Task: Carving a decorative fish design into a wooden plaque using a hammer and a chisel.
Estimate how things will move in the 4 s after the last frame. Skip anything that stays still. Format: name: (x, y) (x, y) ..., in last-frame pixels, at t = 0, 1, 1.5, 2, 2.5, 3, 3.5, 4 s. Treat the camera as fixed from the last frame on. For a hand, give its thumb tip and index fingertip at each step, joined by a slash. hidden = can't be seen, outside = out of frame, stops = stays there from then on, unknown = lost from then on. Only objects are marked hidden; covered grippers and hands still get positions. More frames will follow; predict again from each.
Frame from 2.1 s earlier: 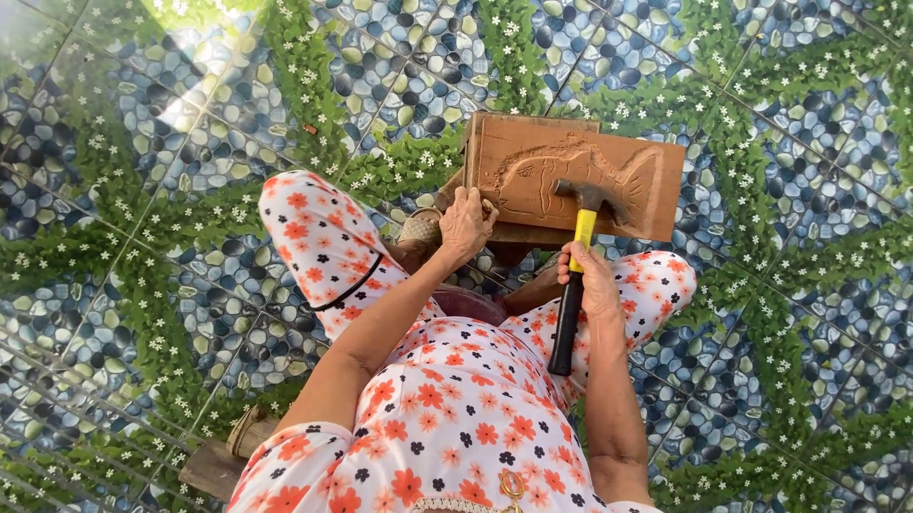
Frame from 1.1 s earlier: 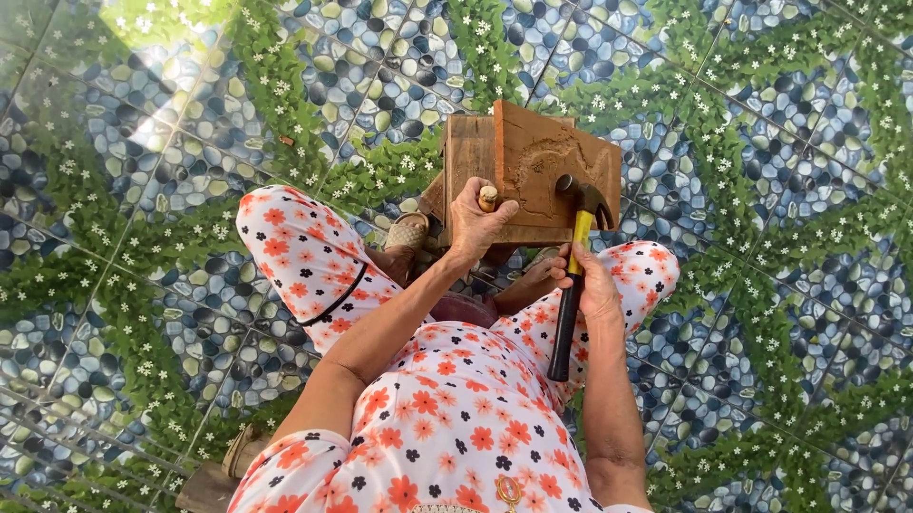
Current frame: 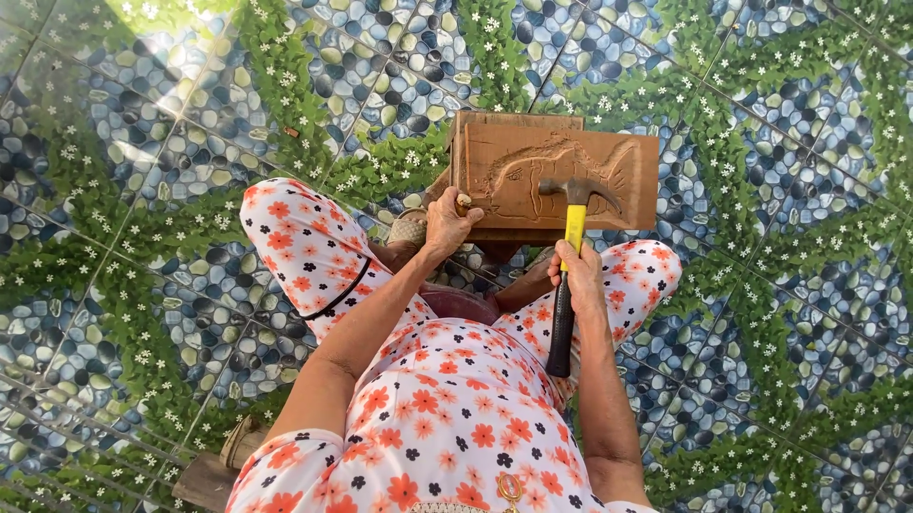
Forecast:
claw hammer with yellow and black handle: (572, 251) (547, 235) (549, 234) (548, 235) (550, 234) (549, 235) (548, 234) (556, 231)
wooden-handled chisel: (464, 202) (470, 146) (497, 147) (504, 153) (471, 157) (445, 215) (469, 267) (469, 262)
left hand: (481, 210)/(464, 202) (516, 133)/(497, 152) (535, 143)/(510, 155) (537, 152)/(515, 162) (515, 160)/(493, 168) (482, 211)/(464, 218) (488, 249)/(484, 245) (491, 243)/(485, 240)
right hand: (558, 241)/(557, 251) (537, 248)/(545, 251) (538, 246)/(545, 250) (538, 246)/(545, 250) (536, 246)/(544, 252) (536, 248)/(544, 253) (537, 245)/(546, 251) (556, 236)/(546, 251)

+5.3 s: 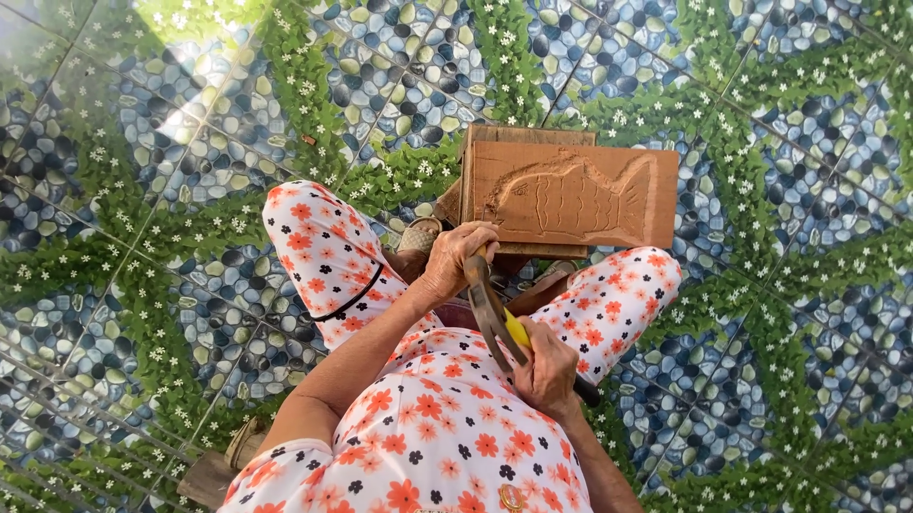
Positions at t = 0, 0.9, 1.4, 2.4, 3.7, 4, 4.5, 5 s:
claw hammer with yellow and black handle: (521, 335) (517, 323) (597, 276) (646, 161) (646, 141) (622, 133) (593, 131) (594, 148)
wooden-handled chisel: (481, 251) (480, 245) (493, 179) (525, 149) (525, 149) (526, 153) (520, 153) (513, 144)
left hand: (501, 241)/(497, 240) (503, 229)/(500, 227) (502, 196)/(498, 200) (521, 178)/(524, 167) (524, 180)/(524, 168) (527, 182)/(524, 166) (522, 183)/(513, 169) (513, 175)/(509, 172)
right hand: (523, 347)/(517, 324) (521, 332)/(513, 314) (596, 285)/(571, 278) (642, 145)/(622, 161) (622, 139)/(631, 142) (605, 126)/(619, 131) (574, 130)/(592, 133) (577, 149)/(593, 152)

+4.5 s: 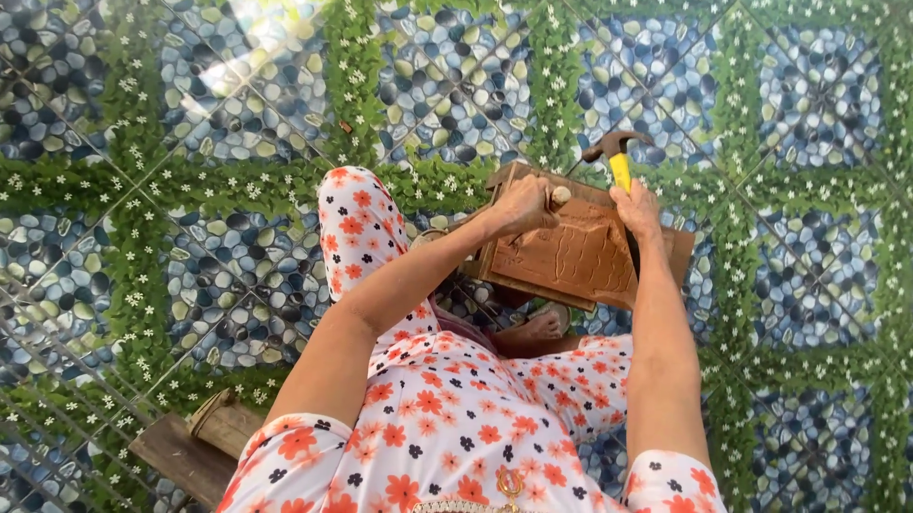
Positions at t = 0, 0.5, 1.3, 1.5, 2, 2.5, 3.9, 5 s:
claw hammer with yellow and black handle: (625, 192) (622, 208) (619, 221) (619, 219) (618, 217) (619, 217) (707, 191) (716, 186)
wooden-handled chisel: (558, 198) (553, 188) (558, 188) (558, 193) (578, 202) (583, 193) (581, 189) (569, 194)
left hand: (553, 227)/(546, 211) (546, 217)/(542, 212) (559, 217)/(551, 214) (553, 217)/(547, 213) (584, 225)/(590, 218) (600, 201)/(591, 201) (589, 195)/(583, 198) (575, 200)/(575, 201)
right hand: (608, 188)/(622, 194) (607, 205)/(618, 212) (600, 221)/(615, 219) (601, 221)/(615, 219) (601, 221)/(615, 217) (605, 218)/(616, 218) (689, 178)/(689, 184) (700, 173)/(696, 183)

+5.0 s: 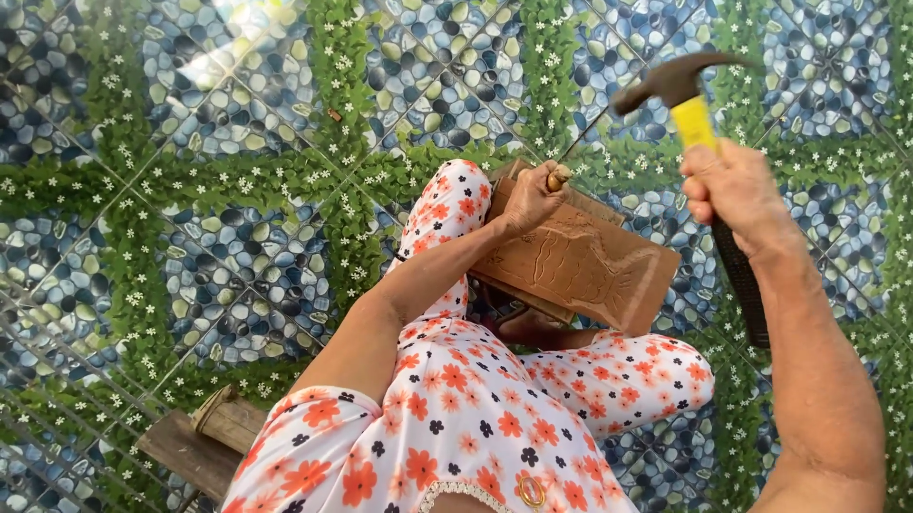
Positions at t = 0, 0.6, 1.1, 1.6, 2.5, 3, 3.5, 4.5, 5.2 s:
claw hammer with yellow and black handle: (705, 165) (686, 192) (696, 184) (681, 191) (702, 204) (701, 229) (712, 233) (718, 272) (714, 300)
wooden-handled chisel: (556, 178) (556, 178) (555, 177) (556, 177) (566, 170) (582, 183) (593, 191) (606, 206) (600, 211)
left hand: (563, 184)/(563, 185) (570, 178)/(559, 186) (568, 176)/(555, 183) (566, 181)/(553, 182) (589, 174)/(562, 176) (602, 190)/(578, 190) (617, 205)/(587, 200) (617, 224)/(604, 222) (606, 225)/(602, 221)
right hand: (688, 152)/(684, 163) (667, 178)/(667, 197) (679, 177)/(675, 191) (659, 188)/(656, 194) (691, 186)/(679, 203) (694, 210)/(680, 230) (707, 217)/(691, 235) (716, 257)/(694, 270) (706, 286)/(692, 297)

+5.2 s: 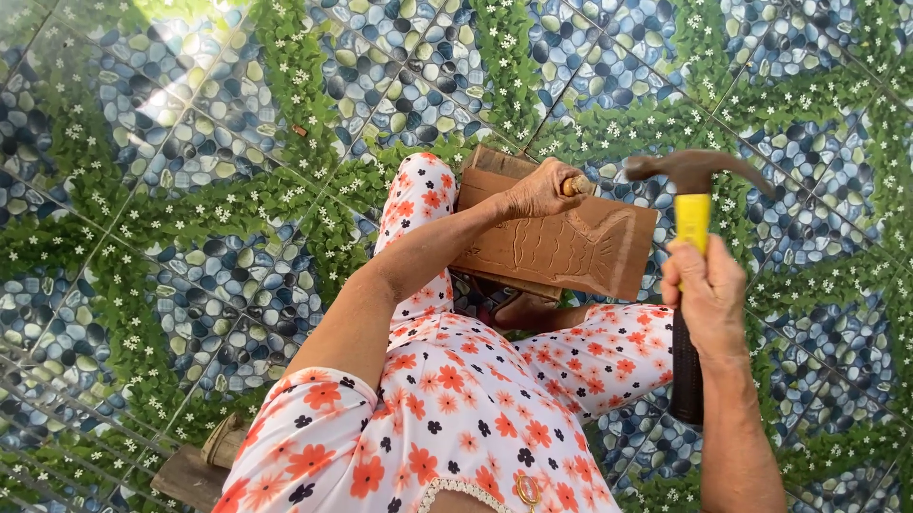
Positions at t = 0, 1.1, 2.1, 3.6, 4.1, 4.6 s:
claw hammer with yellow and black handle: (690, 256) (679, 251) (722, 259) (719, 261) (719, 261) (614, 276)
right hand: (680, 243)/(669, 256) (678, 233)/(666, 242) (711, 243)/(701, 266) (713, 243)/(703, 261) (717, 244)/(701, 267) (607, 254)/(599, 265)

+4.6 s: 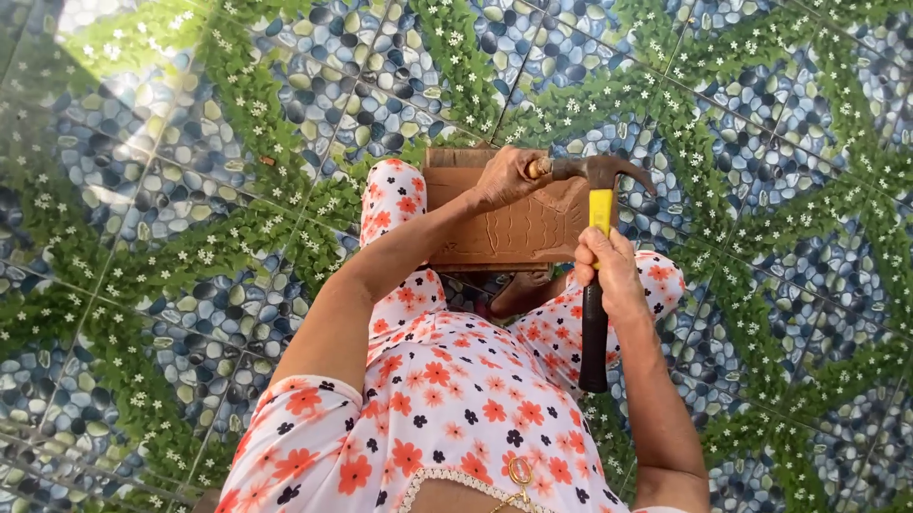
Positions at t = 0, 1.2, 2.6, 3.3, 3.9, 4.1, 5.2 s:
claw hammer with yellow and black handle: (599, 249) (652, 216) (679, 244) (601, 252) (602, 263) (665, 243) (659, 248)
left hand: (555, 179)/(551, 171) (539, 172)/(530, 173) (546, 179)/(534, 181) (548, 184)/(543, 185) stops
right hand: (588, 229)/(583, 241) (647, 193)/(641, 207) (671, 223)/(669, 232) (589, 235)/(587, 243) (610, 236)/(606, 245) (659, 226)/(656, 236) (655, 227)/(647, 237)

